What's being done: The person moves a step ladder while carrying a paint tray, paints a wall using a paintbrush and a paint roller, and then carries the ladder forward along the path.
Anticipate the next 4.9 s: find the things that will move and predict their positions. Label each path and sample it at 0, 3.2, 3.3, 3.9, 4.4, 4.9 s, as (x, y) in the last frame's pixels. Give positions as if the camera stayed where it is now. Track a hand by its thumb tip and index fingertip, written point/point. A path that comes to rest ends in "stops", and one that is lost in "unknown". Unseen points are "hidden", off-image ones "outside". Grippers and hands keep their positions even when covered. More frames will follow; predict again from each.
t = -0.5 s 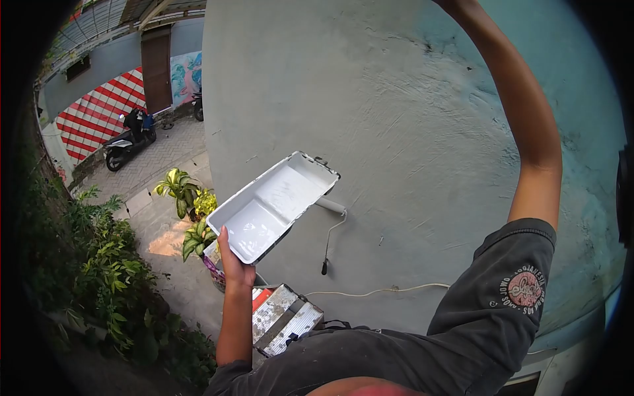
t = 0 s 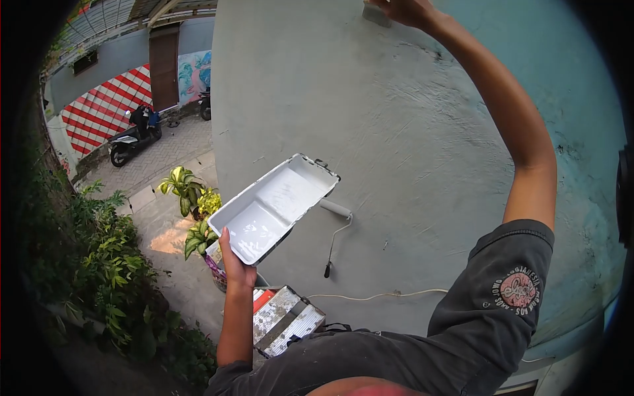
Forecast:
white paint tray: (274, 208) (275, 210) (274, 211) (273, 216) (279, 233) (288, 242)
paintbrush with orange-tipped handle: (376, 12) hidden hidden (358, 118) (284, 200) (280, 216)
left hand: (223, 229)/(238, 218) (219, 229)/(234, 218) (219, 231)/(234, 219) (213, 232)/(229, 221) (231, 237)/(241, 231) (238, 247)/(252, 239)
right hand: (372, 0)/outside outside outside (363, 128)/(365, 116) (289, 186)/(292, 180) (278, 208)/(281, 203)

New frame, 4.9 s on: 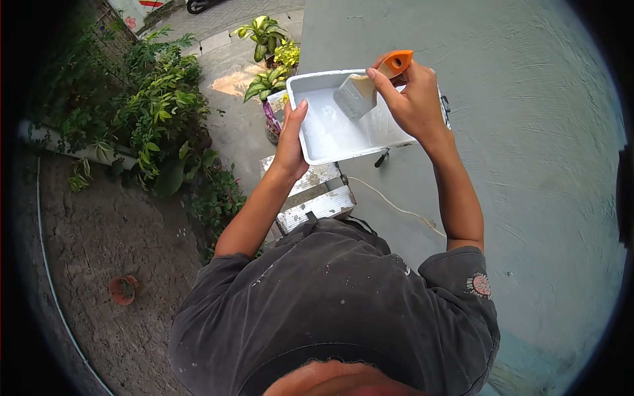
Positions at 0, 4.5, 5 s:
white paint tray: (362, 119) hidden (422, 3)

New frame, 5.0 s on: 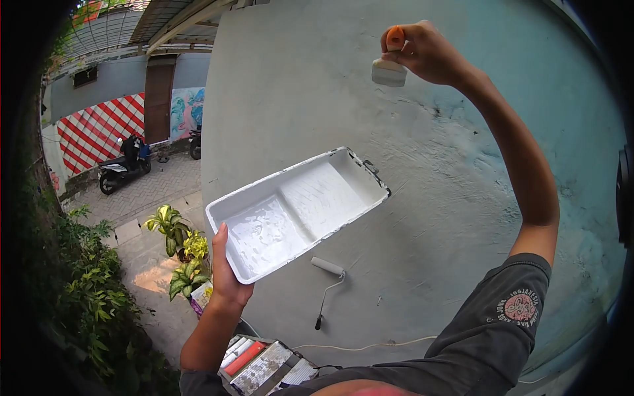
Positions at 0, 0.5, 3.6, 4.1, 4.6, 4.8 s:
white paint tray: (296, 214) (298, 217) (304, 224) (307, 225) stops
paintbrush with orange-tipped handle: (391, 59) hidden (435, 17) (451, 22) (462, 27) (466, 29)
left hand: (221, 223)/(245, 211) (220, 228)/(245, 215) (220, 237)/(245, 223) (222, 240)/(247, 225) unknown
right hand: (385, 57)/(391, 51) outside (423, 3)/outside (440, 20)/(447, 19) unknown

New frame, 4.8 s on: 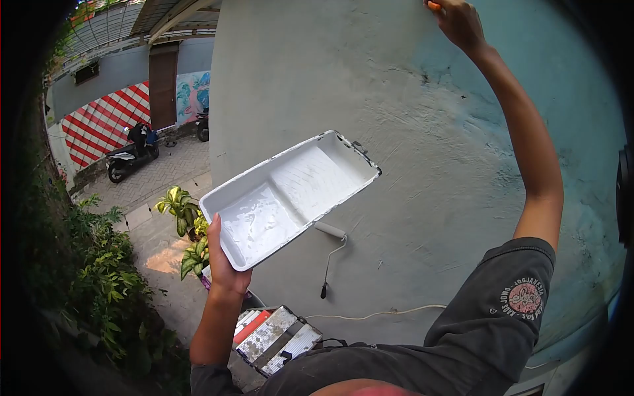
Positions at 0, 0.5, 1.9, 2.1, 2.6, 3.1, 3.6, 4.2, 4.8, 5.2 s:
white paint tray: (288, 198) (293, 198) (280, 285) (280, 287) (283, 279) (286, 272) (293, 268) (303, 270) (303, 263) (308, 261)
paintbrush with orange-tipped handle: (432, 5) (420, 89) (347, 241) (347, 241) (347, 241) (347, 241) (347, 241) (363, 235) (366, 229) (371, 227)
left hand: (214, 215)/(237, 202) (221, 217)/(241, 204) (224, 304)/(233, 298) (223, 304)/(232, 299) (215, 288)/(234, 283) (215, 283)/(238, 277) (238, 285)/(247, 279) (252, 284)/(258, 280) (258, 285)/(262, 278) (265, 286)/(270, 279)
right hand: (429, 5)/(432, 3) (411, 105)/(412, 101) (320, 257)/(309, 256) (323, 266)/(309, 263) (332, 270)/(317, 265) (335, 266)/(322, 260) (341, 251)/(331, 252) (349, 242)/(343, 241) (356, 244)/(352, 242) (362, 241)/(357, 239)

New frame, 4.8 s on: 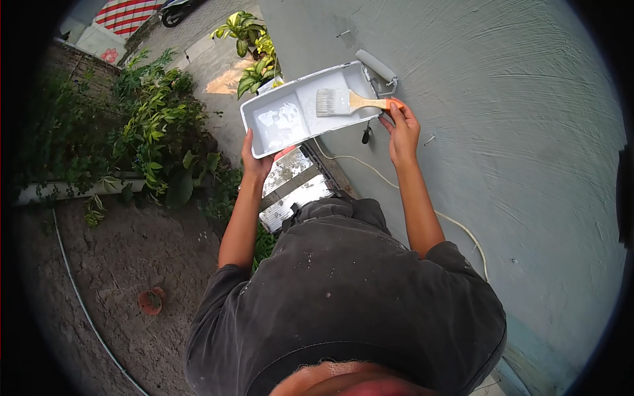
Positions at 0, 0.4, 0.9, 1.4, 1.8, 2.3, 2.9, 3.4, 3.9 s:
white paint tray: (311, 109) (319, 108) (322, 109) (325, 111) (325, 112) (325, 114) (325, 114) (296, 98) (283, 85)
paintbrush with orange-tipped handle: (355, 102) (365, 100) (368, 101) (366, 102) (366, 104) (366, 106) (362, 107) (327, 84) (306, 63)
left hand: (248, 130)/(263, 119) (258, 131)/(272, 121) (262, 132)/(276, 122) (267, 136)/(281, 126) (269, 138)/(283, 128) (270, 141)/(284, 132) (272, 143)/(285, 133) (246, 132)/(260, 121) (235, 116)/(247, 106)
right hand: (394, 105)/(391, 99) (404, 105)/(400, 99) (405, 106)/(401, 99) (405, 105)/(401, 99) (406, 105)/(402, 99) (405, 105)/(401, 99) (405, 105)/(401, 98) (377, 81)/(372, 75) (358, 62)/(353, 59)

